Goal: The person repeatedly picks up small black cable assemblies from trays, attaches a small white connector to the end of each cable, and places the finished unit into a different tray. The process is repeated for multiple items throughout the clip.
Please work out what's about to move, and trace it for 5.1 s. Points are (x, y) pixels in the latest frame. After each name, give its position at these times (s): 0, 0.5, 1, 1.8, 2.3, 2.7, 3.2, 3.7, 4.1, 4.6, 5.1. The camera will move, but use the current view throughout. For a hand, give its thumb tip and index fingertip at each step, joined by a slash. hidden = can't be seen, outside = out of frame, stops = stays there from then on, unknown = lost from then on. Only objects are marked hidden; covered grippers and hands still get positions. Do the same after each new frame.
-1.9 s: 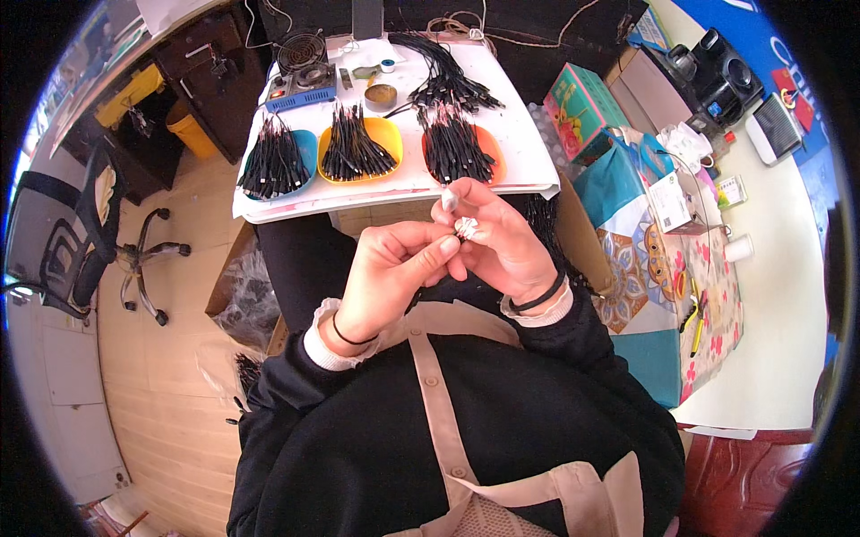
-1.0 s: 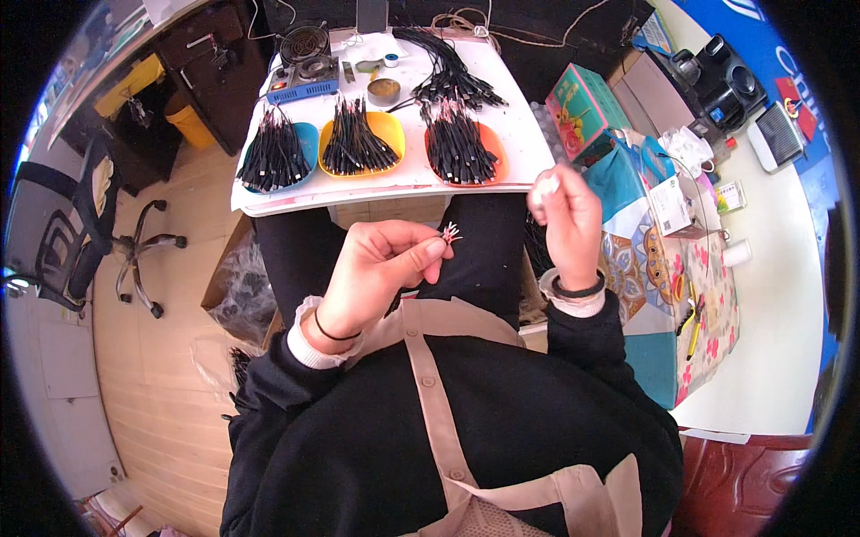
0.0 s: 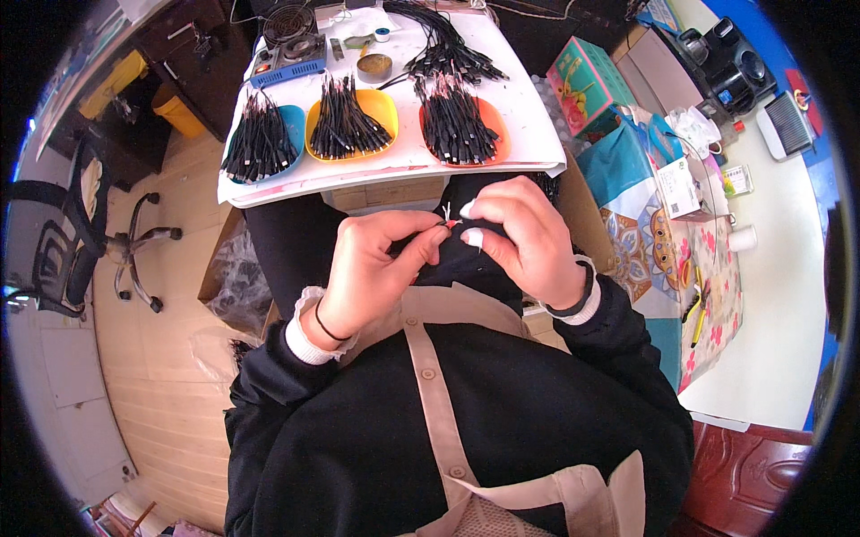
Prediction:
black cable bundle with stripped wire ends: (447, 226) (451, 244) (443, 258) (443, 249) (435, 246) (433, 254) (439, 262) (425, 201) (386, 97) (315, 140) (309, 142)
left hand: (437, 236)/(442, 232) (437, 260)/(442, 248) (429, 263)/(438, 251) (430, 253)/(431, 242) (423, 249)/(428, 244) (420, 251)/(432, 248) (427, 262)/(440, 254) (417, 208)/(428, 198) (371, 103)/(372, 95) (368, 73)/(364, 72) (369, 77)/(366, 77)
right hand: (472, 232)/(476, 208) (471, 238)/(463, 248) (478, 237)/(478, 230) (455, 235)/(446, 246) (453, 246)/(458, 238) (455, 249)/(456, 227) (453, 260)/(454, 249) (436, 198)/(437, 187) (446, 127)/(428, 135) (429, 172)/(424, 167) (428, 170)/(423, 168)

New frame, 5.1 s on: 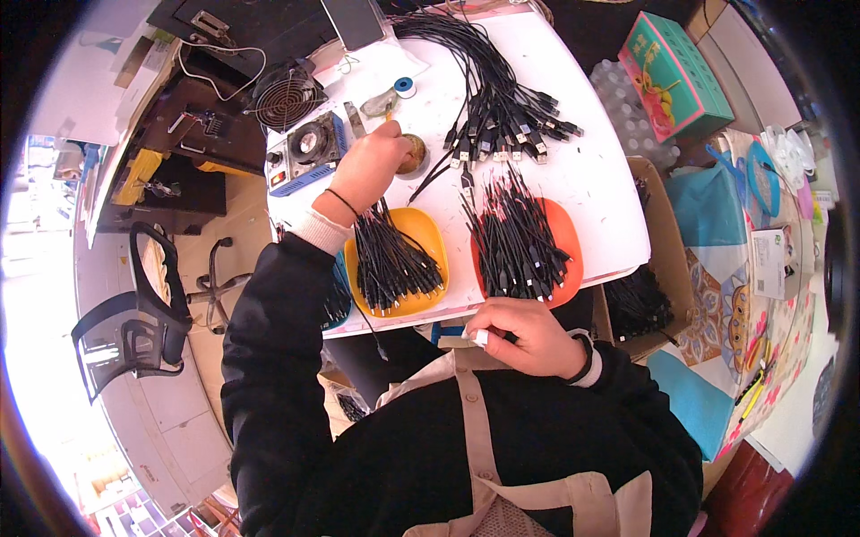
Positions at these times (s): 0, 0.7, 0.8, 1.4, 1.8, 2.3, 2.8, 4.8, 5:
black cable bundle with stripped wire ends: (357, 262) (303, 245) (304, 245) (297, 241) (419, 360) (762, 302) hidden hidden hidden
black cable bundle with stripped wire ends: hidden hidden hidden hidden hidden hidden hidden (404, 420) (428, 421)
left hand: (404, 158)/(400, 157) (297, 147)/(294, 145) (300, 147)/(296, 145) (297, 140)/(295, 134) (413, 311)/(428, 301) (369, 303)/(368, 275) (319, 270)/(315, 265) (397, 425)/(410, 416) (425, 427)/(430, 418)
right hand: (482, 336)/(476, 334) (472, 343)/(467, 334) (472, 341)/(467, 332) (484, 351)/(480, 344) (430, 380)/(423, 345) (752, 317)/(739, 312) (673, 225)/(671, 223) (451, 424)/(451, 413) (447, 428)/(444, 416)

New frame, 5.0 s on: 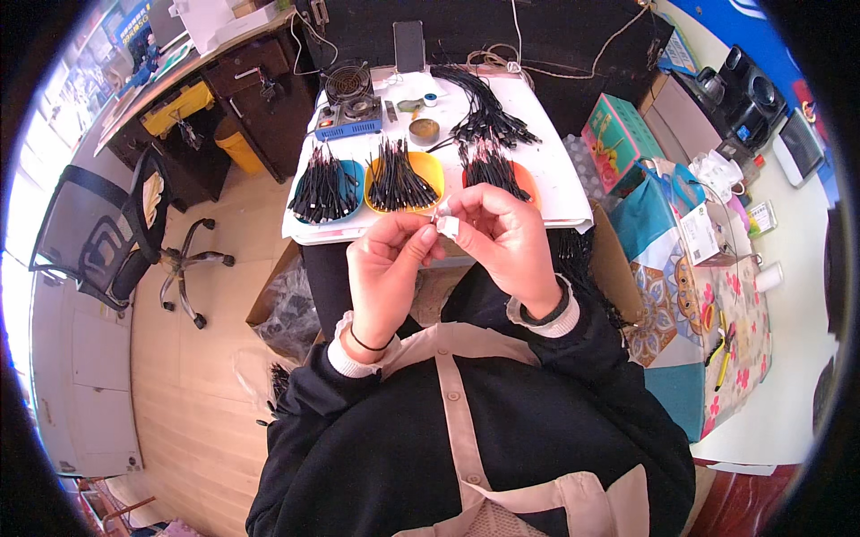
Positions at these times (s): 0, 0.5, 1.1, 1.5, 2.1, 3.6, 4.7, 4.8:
black cable bundle with stripped wire ends: (434, 222) (441, 238) (451, 256) (454, 259) (440, 232) (467, 220) (446, 228) (431, 225)
left hand: (429, 230)/(434, 226) (433, 241)/(446, 247) (445, 258)/(459, 252) (449, 263)/(459, 254) (435, 236)/(446, 232) (461, 223)/(475, 228) (442, 235)/(454, 240) (430, 228)/(443, 232)
right hand: (450, 227)/(449, 215) (459, 230)/(450, 225) (466, 239)/(464, 237) (464, 244)/(445, 238) (520, 170)/(524, 169) (487, 206)/(485, 198) (484, 163)/(486, 170) (502, 122)/(504, 126)

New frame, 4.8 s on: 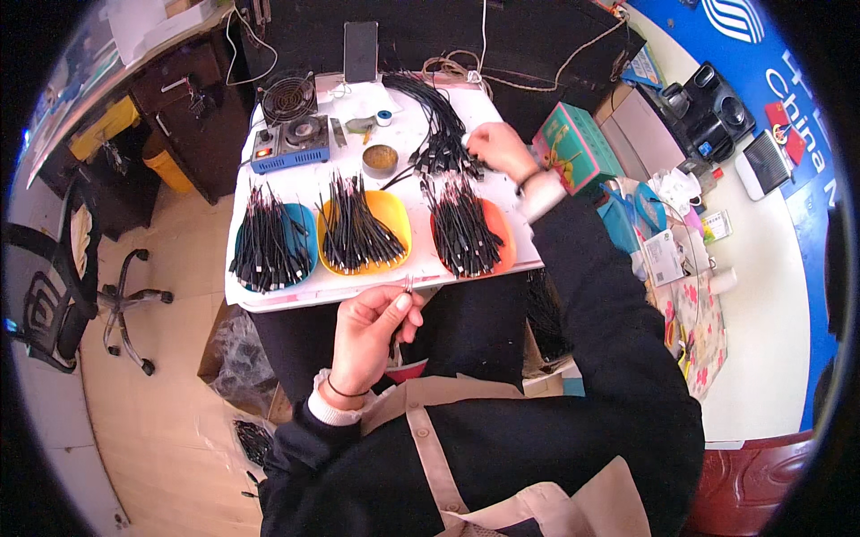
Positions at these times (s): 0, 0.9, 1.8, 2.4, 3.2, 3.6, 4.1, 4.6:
black cable bundle with stripped wire ends: (407, 294) (400, 285) (447, 339) (461, 326) (471, 330) (482, 350) (489, 365) (483, 357)
long black USB cable: (464, 145) (493, 109) (476, 300) hidden hidden hidden hidden hidden
left hand: (407, 298)/(421, 301) (395, 276)/(410, 278) (445, 343)/(459, 342) (454, 328)/(471, 319) (462, 335)/(480, 320) (473, 357)/(489, 363) (482, 371)/(492, 367) (477, 364)/(487, 359)
right hand: (468, 147)/(469, 150) (499, 71)/(499, 76) (511, 288)/(492, 269) (488, 312)/(484, 301) (498, 320)/(491, 316) (499, 340)/(496, 335) (508, 354)/(494, 344) (490, 342)/(483, 316)

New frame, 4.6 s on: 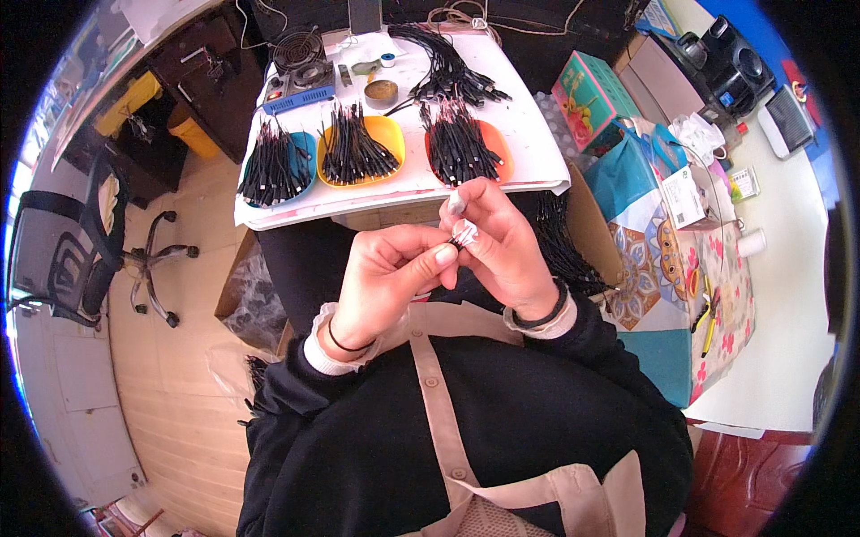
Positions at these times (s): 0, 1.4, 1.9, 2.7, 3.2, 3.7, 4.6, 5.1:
black cable bundle with stripped wire ends: (456, 246) (446, 269) (440, 263) (443, 273) (436, 292) (426, 304) (438, 298) (439, 304)
left hand: (448, 252)/(461, 250) (438, 271)/(446, 282) (428, 279)/(432, 265) (435, 285)/(441, 278) (427, 298)/(438, 295) (413, 308)/(426, 304) (428, 298)/(434, 295) (428, 306)/(443, 304)
right hand: (459, 225)/(456, 202) (467, 264)/(467, 249) (467, 266)/(466, 247) (464, 278)/(467, 267) (458, 294)/(457, 282) (468, 297)/(460, 269) (464, 299)/(459, 286) (457, 297)/(453, 281)

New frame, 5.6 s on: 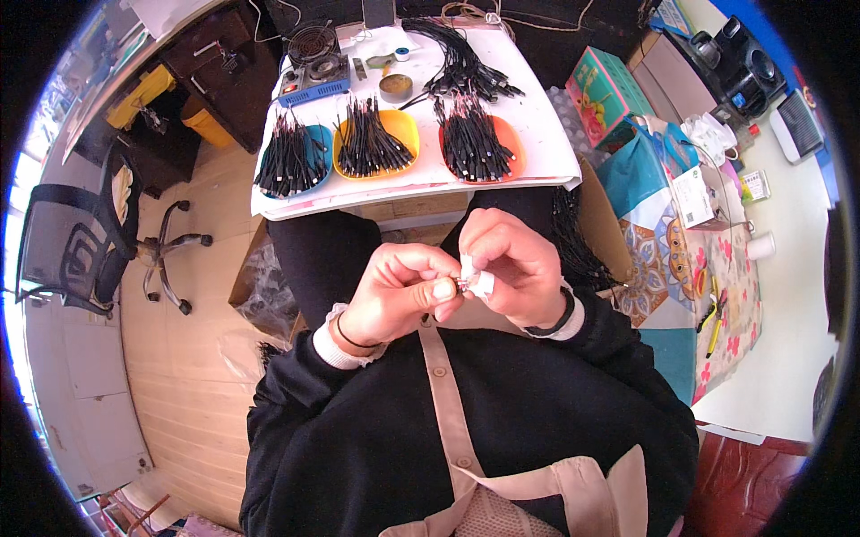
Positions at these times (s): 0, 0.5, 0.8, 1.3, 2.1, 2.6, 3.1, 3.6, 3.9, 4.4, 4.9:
black cable bundle with stripped wire ends: (458, 285) (435, 210) (384, 97) (337, 151) (328, 140) (287, 156) (277, 155) (337, 71) (472, 91) (655, 174) hidden
left hand: (447, 287)/(464, 283) (427, 216)/(443, 207) (384, 97)/(390, 94) (379, 92)/(380, 93) (355, 84)/(355, 81) (307, 81)/(304, 81) (309, 80)/(306, 82) (333, 63)/(335, 64) (463, 66)/(474, 59) (329, 172)/(332, 164) (316, 146)/(309, 150)
right hand: (469, 282)/(469, 274) (443, 203)/(446, 198) (446, 154)/(437, 156) (435, 192)/(428, 188) (430, 202)/(426, 200) (425, 210)/(423, 208) (425, 209)/(424, 204) (420, 177)/(414, 155) (453, 144)/(443, 146) (645, 180)/(636, 184) (613, 185)/(611, 185)

